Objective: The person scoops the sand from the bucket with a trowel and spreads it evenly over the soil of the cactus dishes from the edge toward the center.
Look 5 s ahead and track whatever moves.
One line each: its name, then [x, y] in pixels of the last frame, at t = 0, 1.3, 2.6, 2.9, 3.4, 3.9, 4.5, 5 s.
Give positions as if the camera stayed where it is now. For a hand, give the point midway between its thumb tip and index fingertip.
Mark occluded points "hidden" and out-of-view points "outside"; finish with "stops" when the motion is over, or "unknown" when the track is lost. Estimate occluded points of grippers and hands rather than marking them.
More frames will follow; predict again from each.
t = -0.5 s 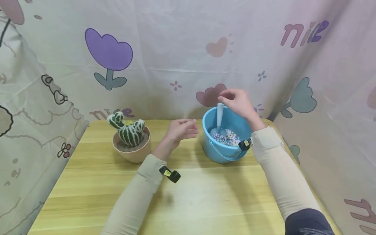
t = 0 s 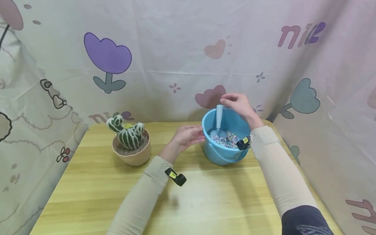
light blue plastic trowel: [219, 124] [222, 126] [226, 127] [225, 129] [229, 127] [231, 123] [233, 120] [234, 118]
right hand: [218, 99] [219, 112] [221, 115] [222, 116] [226, 113] [231, 108] [236, 105] [239, 102]

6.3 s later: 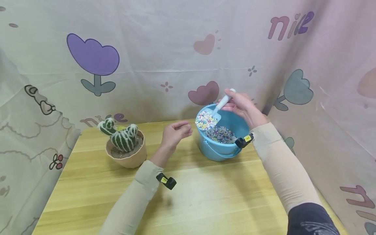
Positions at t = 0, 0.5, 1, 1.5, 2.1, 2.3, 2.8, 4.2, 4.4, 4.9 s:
light blue plastic trowel: [215, 111] [202, 112] [188, 113] [174, 115] [165, 119] [163, 120] [160, 120] [153, 121] stops
left hand: [186, 124] [163, 118] [133, 111] [96, 127] [98, 145] [102, 147] [107, 147] [115, 150] [115, 150] [108, 150]
right hand: [224, 90] [210, 92] [196, 93] [183, 95] [174, 100] [171, 101] [167, 102] [157, 103] stops

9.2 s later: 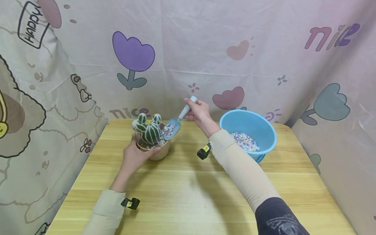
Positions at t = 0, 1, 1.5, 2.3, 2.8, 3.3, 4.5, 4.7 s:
light blue plastic trowel: [178, 119] [178, 119] [178, 119] [178, 118] [177, 118] [178, 118] [194, 111] [200, 108]
left hand: [143, 141] [141, 140] [141, 140] [146, 140] [147, 140] [144, 140] [141, 127] [155, 129]
right hand: [182, 99] [181, 99] [180, 99] [177, 97] [177, 97] [178, 97] [197, 90] [205, 88]

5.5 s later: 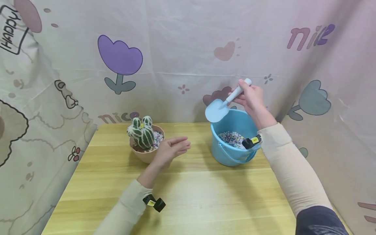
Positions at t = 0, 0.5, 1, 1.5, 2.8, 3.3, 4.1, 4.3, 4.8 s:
light blue plastic trowel: [227, 102] [241, 106] [241, 115] [239, 119] [235, 130] [234, 133] [237, 130] [238, 129] [242, 126]
left hand: [183, 141] [200, 134] [204, 130] [210, 132] stops
right hand: [235, 82] [250, 87] [245, 97] [240, 104] [232, 116] [232, 116] [234, 113] [236, 112] [241, 108]

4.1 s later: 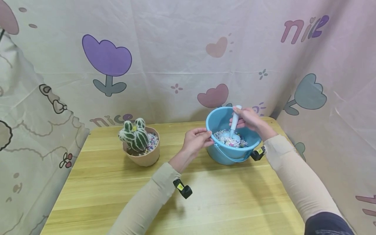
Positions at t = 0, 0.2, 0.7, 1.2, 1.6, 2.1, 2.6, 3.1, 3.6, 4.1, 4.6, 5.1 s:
light blue plastic trowel: [233, 129] [234, 128] [238, 124] [238, 123] [237, 120] [234, 118] [227, 116] [216, 117] [204, 116] [193, 119] [183, 120] [177, 122]
left hand: [208, 132] [208, 132] [208, 132] [207, 132] [207, 132] [207, 132] [199, 128] [183, 129] [158, 119] [127, 116] [98, 126] [110, 140]
right hand: [229, 112] [231, 110] [237, 106] [241, 103] [243, 102] [242, 98] [234, 96] [224, 96] [212, 97] [201, 100] [192, 101] [186, 103]

